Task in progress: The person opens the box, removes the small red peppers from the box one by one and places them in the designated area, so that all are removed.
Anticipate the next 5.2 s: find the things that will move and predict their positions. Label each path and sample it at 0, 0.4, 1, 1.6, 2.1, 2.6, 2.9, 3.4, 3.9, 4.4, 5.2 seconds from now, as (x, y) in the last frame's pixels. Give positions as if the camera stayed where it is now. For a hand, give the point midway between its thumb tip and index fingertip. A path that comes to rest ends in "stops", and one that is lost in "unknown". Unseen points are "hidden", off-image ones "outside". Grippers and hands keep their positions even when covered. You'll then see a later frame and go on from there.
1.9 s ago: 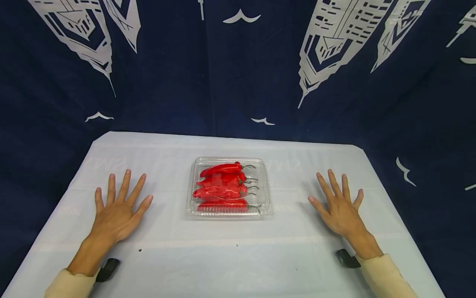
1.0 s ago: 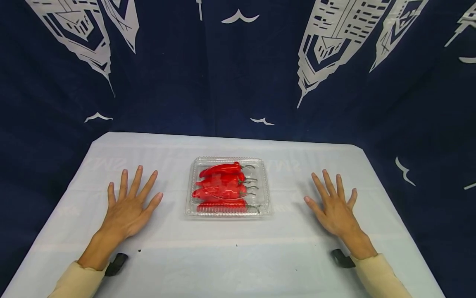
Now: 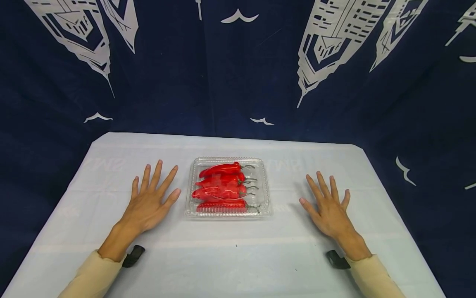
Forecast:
left hand: (183, 180) (190, 179) (196, 179) (202, 179) stops

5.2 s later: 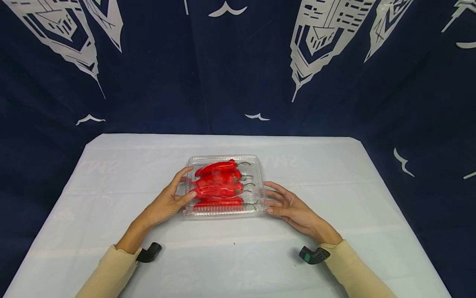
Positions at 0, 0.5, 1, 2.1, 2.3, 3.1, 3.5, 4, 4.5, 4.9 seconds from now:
right hand: (271, 196) (269, 201) (269, 205) (268, 210) stops

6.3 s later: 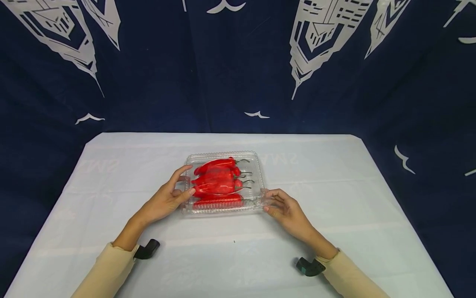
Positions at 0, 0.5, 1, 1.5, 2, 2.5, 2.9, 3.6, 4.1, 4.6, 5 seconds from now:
left hand: (199, 179) (196, 177) (194, 178) (192, 181) (190, 185) (191, 185) (191, 185) (193, 190) (193, 196) (194, 198) (193, 203)

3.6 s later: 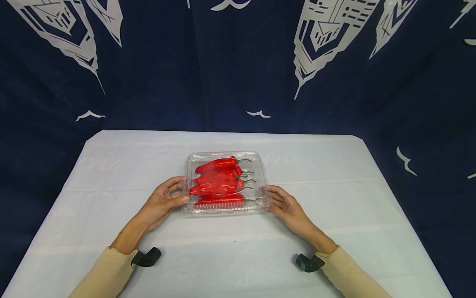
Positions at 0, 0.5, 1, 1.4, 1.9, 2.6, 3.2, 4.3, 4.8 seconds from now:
left hand: (194, 190) (194, 196) (195, 197) (195, 203) (193, 210) (194, 207) (194, 212) (194, 210) (193, 208)

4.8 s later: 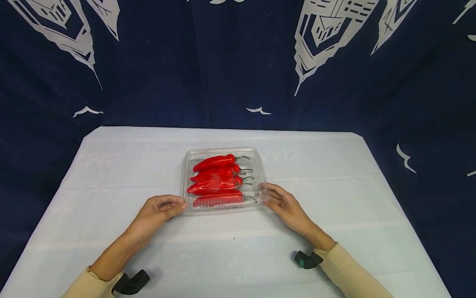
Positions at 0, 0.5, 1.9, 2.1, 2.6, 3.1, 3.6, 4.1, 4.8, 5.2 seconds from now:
clear plastic clamshell box: (224, 178) (224, 176) (222, 166) stops
left hand: (192, 206) (186, 193) (184, 172) (187, 173) (191, 175) (193, 178) stops
right hand: (268, 194) (267, 194) (267, 193) (266, 193) (266, 194) (265, 195) (268, 192) (281, 174) (265, 157) (246, 156)

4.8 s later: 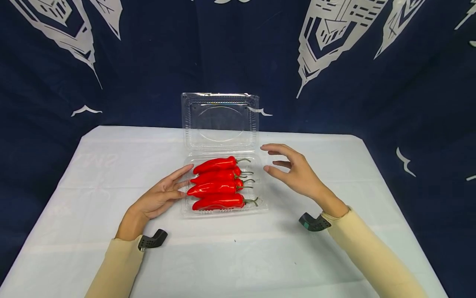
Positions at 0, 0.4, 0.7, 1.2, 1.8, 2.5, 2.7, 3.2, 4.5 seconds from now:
right hand: (268, 159) (248, 159) (238, 165) (225, 175) (220, 186) (216, 189) (214, 190) (219, 188) (230, 190)

